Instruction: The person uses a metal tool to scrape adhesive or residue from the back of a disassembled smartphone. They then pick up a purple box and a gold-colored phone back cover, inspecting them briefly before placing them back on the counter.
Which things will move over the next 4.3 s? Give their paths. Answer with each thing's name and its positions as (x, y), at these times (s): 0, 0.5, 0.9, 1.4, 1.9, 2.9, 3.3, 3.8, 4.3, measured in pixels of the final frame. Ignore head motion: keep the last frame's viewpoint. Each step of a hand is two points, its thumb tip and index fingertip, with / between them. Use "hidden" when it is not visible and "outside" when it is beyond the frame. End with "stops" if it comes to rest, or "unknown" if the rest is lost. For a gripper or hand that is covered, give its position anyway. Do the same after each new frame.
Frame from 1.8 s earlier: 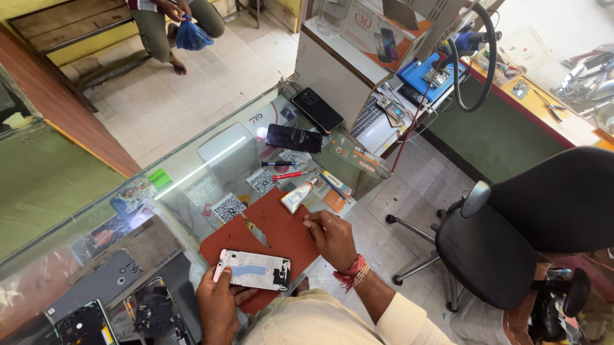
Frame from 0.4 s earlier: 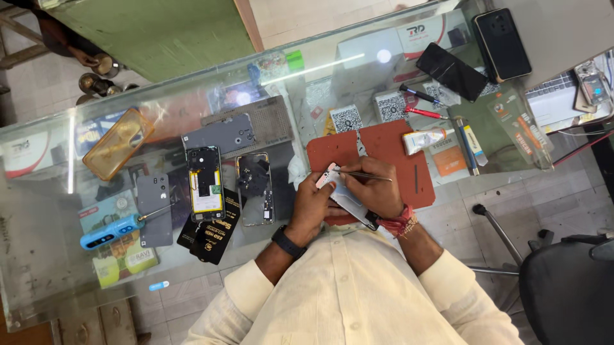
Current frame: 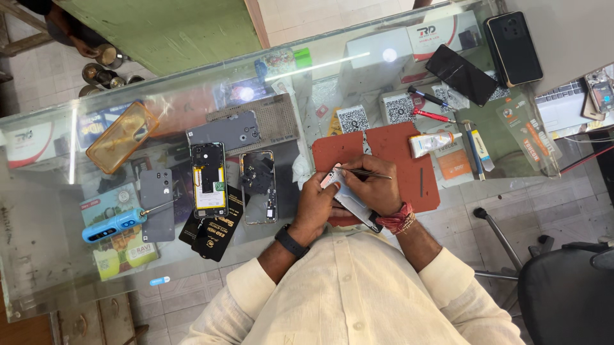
metal tweezers: (368, 172) (368, 173) (367, 173) (367, 177) (376, 181) (374, 160) (370, 161) (382, 175) (394, 201)
right hand: (345, 172)/(345, 168) (345, 171)/(346, 166) (345, 170)/(346, 165) (349, 171)/(353, 167) (356, 173)/(356, 168) (347, 159)/(349, 158) (345, 161)/(346, 158) (362, 174)/(362, 171) (378, 196)/(380, 193)

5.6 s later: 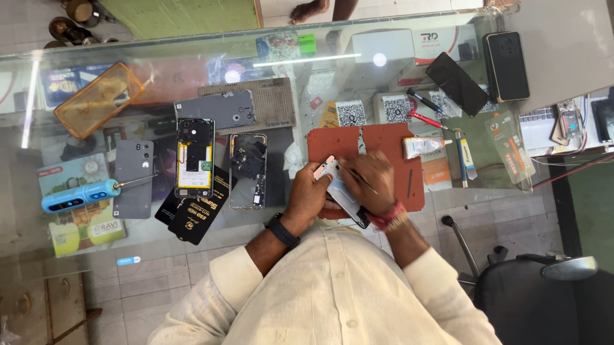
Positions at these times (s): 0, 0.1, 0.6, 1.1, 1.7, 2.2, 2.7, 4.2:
metal tweezers: (359, 179) (359, 179) (357, 173) (392, 206) (437, 185) (405, 175) (380, 168) (353, 187)
right hand: (345, 170)/(346, 167) (343, 169)/(346, 167) (342, 168)/(344, 164) (373, 197)/(378, 193) (416, 174)/(411, 184) (350, 176)/(355, 163) (367, 178)/(371, 177) (335, 183)/(333, 173)

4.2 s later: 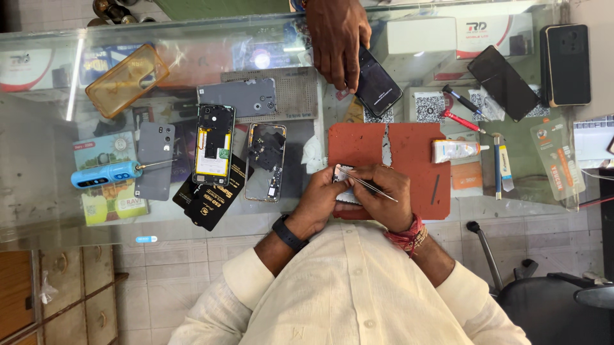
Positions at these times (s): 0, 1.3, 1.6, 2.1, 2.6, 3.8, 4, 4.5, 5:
white smartphone frame with blue strip: (357, 187) (368, 189) (369, 196) (370, 196) (371, 193) (374, 193) (372, 195) (360, 187) (364, 189)
metal tweezers: (373, 189) (432, 206) (428, 211) (373, 218) (431, 198) (443, 175) (454, 179) (444, 169) (432, 158)
left hand: (351, 179)/(359, 173) (346, 184)/(352, 172) (352, 198)/(357, 180) (350, 197)/(360, 182) (350, 199)/(359, 180) (353, 198)/(362, 183) (352, 200)/(360, 182) (353, 200)/(357, 185) (343, 199)/(349, 184)
right hand: (355, 182)/(353, 172) (417, 193)/(421, 189) (414, 194)/(418, 191) (359, 204)/(360, 200) (413, 182)/(413, 179) (414, 171)/(416, 169) (429, 173)/(431, 170) (366, 195)/(367, 176) (411, 164)/(420, 158)

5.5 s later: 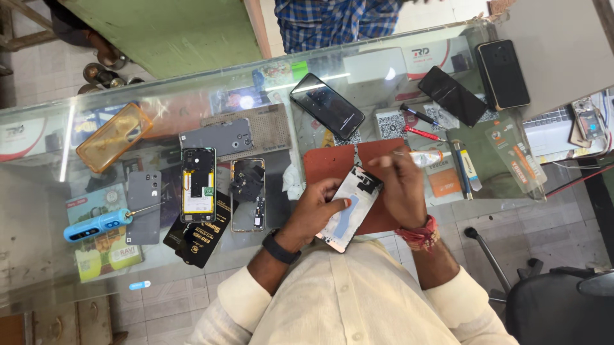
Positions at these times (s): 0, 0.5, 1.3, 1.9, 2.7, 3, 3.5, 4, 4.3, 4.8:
metal tweezers: (403, 153) (384, 188) (365, 203) (375, 182) (383, 198) (398, 199) (396, 202) (395, 203) (396, 202) (383, 198)
right hand: (382, 160)/(378, 166) (361, 189)/(361, 180) (346, 201)/(345, 198) (354, 178)/(354, 174) (365, 186)/(367, 186) (375, 187)/(378, 184) (375, 189)/(379, 189) (374, 190)/(378, 189) (375, 190)/(379, 189) (364, 189)/(367, 188)

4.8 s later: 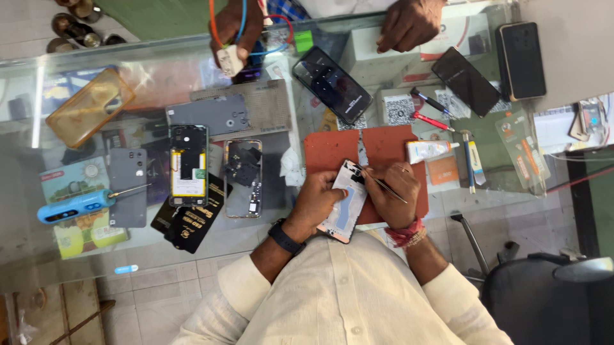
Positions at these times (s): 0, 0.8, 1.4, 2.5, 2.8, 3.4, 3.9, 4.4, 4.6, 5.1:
metal tweezers: (386, 187) (399, 188) (380, 177) (388, 199) (390, 205) (379, 165) (369, 174) (356, 182) (356, 183) (356, 190)
left hand: (346, 192)/(351, 183) (349, 190)/(354, 181) (348, 190)/(352, 182) (347, 196)/(351, 176) (339, 186)/(334, 173) (339, 183)/(336, 181) (334, 191)/(328, 181) stops
right hand: (366, 177)/(370, 176) (377, 177)/(380, 178) (359, 168)/(362, 167) (369, 186)/(357, 158) (379, 179)/(380, 163) (362, 161)/(361, 158) (356, 175)/(355, 175) (335, 180)/(333, 172) stops

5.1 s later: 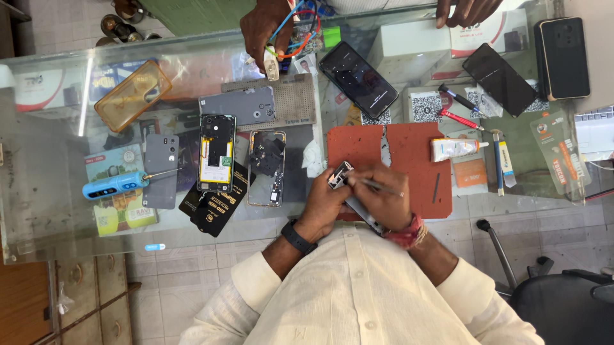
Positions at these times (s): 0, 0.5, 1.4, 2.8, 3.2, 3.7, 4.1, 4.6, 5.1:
metal tweezers: (378, 186) (374, 191) (374, 184) (374, 194) (381, 181) (382, 178) (378, 179) (386, 192) (456, 233)
right hand: (354, 176)/(354, 169) (353, 181)/(351, 175) (355, 179)/(355, 173) (354, 180)/(352, 176) (357, 179)/(353, 174) (354, 181)/(351, 179) (358, 170)/(357, 168) (368, 182)/(368, 178) (425, 214)/(425, 216)

